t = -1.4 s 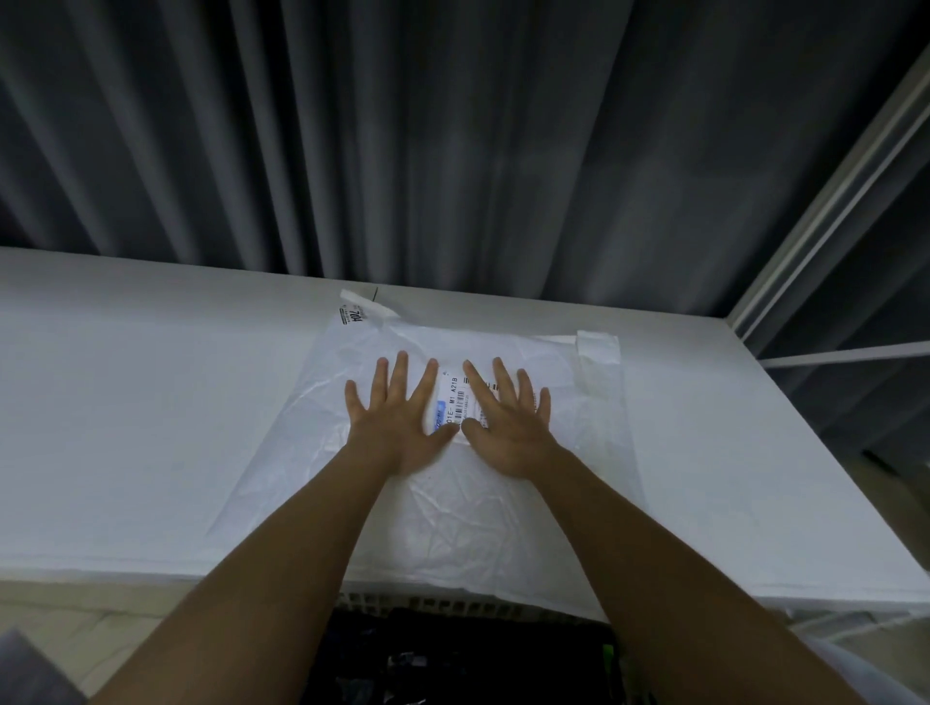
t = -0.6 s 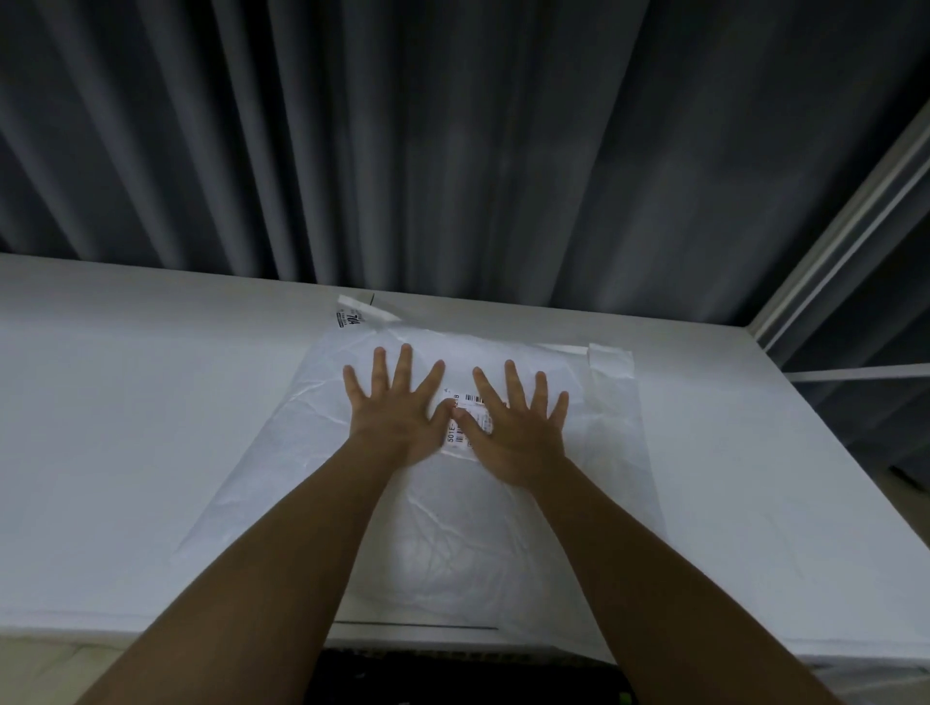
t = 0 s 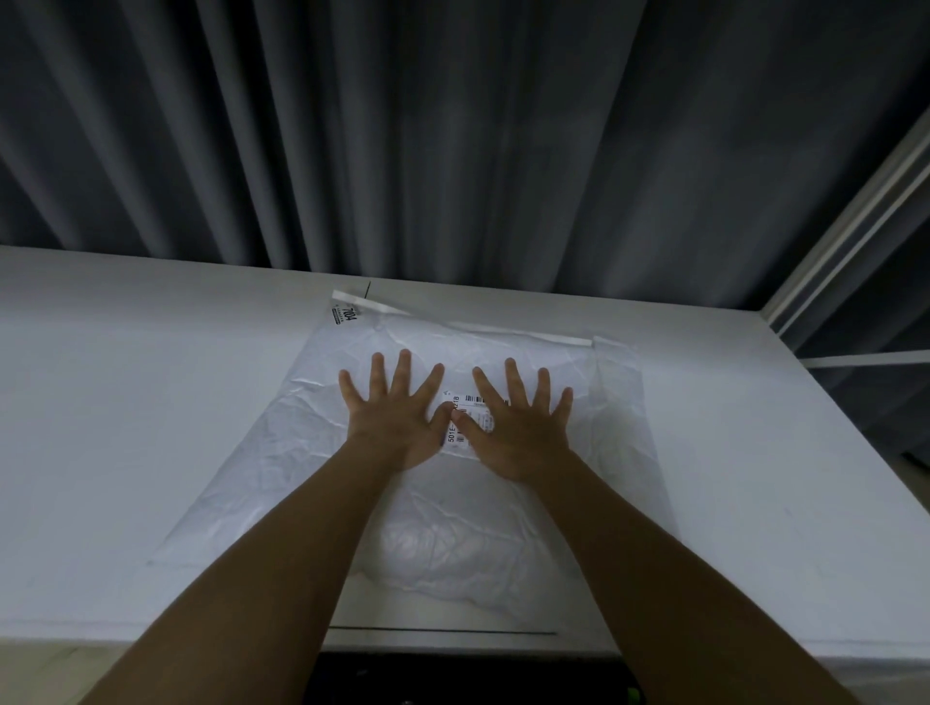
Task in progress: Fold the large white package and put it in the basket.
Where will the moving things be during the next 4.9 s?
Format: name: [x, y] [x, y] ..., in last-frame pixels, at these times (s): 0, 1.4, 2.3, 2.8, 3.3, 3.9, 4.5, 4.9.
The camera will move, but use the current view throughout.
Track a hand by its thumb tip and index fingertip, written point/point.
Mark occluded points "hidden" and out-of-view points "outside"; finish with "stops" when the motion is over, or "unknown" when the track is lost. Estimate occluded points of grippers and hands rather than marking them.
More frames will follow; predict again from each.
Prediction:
large white plastic mailer package: [453, 436] [458, 466] [468, 503] stops
left hand: [453, 400]/[440, 355] [420, 496]/[386, 444] [429, 573]/[397, 489] [430, 575]/[398, 489] [431, 572]/[398, 490] [431, 571]/[399, 490] [439, 565]/[399, 490] [437, 559]/[392, 464]
right hand: [455, 411]/[480, 363] [485, 521]/[501, 457] [467, 605]/[474, 528] [466, 602]/[475, 532] [529, 514]/[554, 448] [524, 520]/[551, 457] [521, 516]/[549, 458] [487, 480]/[508, 415]

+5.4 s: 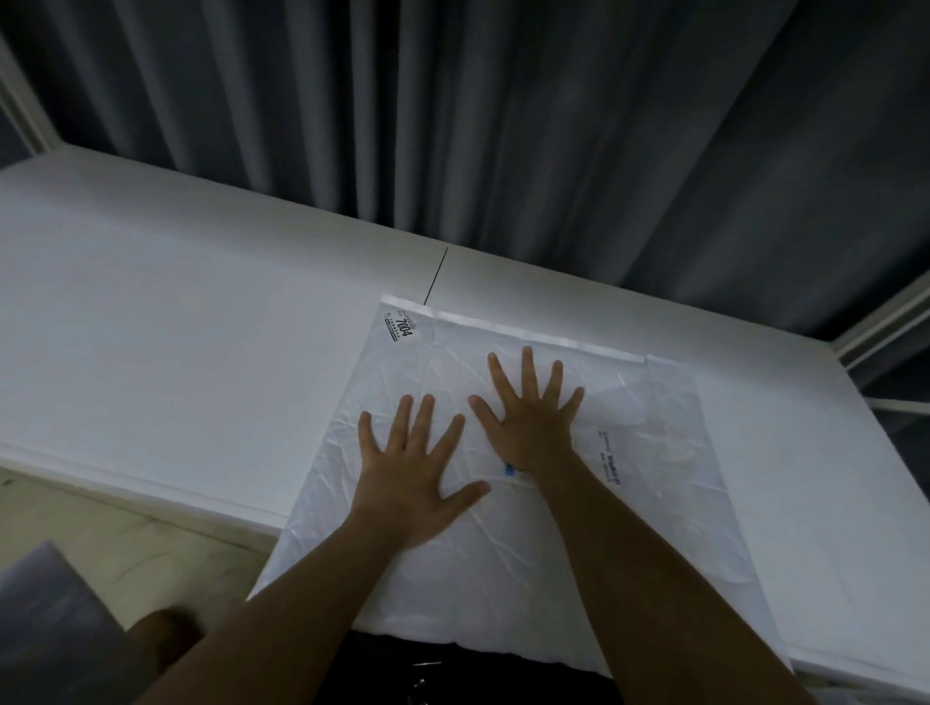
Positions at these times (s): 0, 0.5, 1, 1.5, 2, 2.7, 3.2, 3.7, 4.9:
large white plastic mailer package: [516, 462] [515, 463] [516, 463] [520, 463] [520, 461] [516, 460] [515, 459] [524, 422] [535, 432]
left hand: [486, 481]/[462, 405] [485, 480]/[461, 405] [484, 480]/[461, 406] [456, 381]/[438, 332] [461, 376]/[440, 329] [511, 409]/[481, 359] [512, 408]/[483, 360] [557, 484]/[526, 413] [439, 495]/[412, 432]
right hand: [474, 398]/[497, 352] [473, 398]/[495, 356] [472, 398]/[493, 357] [473, 398]/[494, 355] [473, 397]/[494, 355] [568, 417]/[603, 365] [572, 423]/[608, 377] [572, 393]/[614, 349] [560, 498]/[593, 441]

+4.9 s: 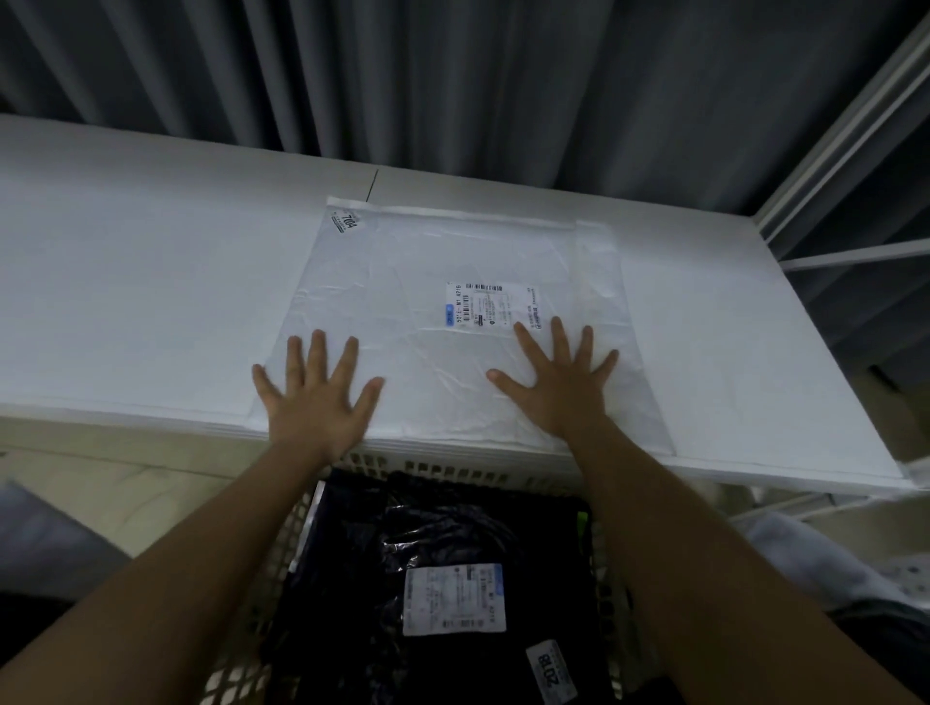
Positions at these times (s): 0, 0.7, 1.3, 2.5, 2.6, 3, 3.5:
large white plastic mailer package: [462, 317] [464, 318] [463, 394] [453, 571] [451, 584] [446, 592] [442, 580]
left hand: [379, 378]/[352, 333] [331, 294]/[301, 281] [304, 359]/[270, 334] unknown
right hand: [490, 371]/[521, 323] [593, 321]/[624, 293] [623, 394]/[655, 354] [595, 621]/[608, 548] [593, 611]/[610, 549] [577, 614]/[580, 558] [484, 659]/[472, 538]

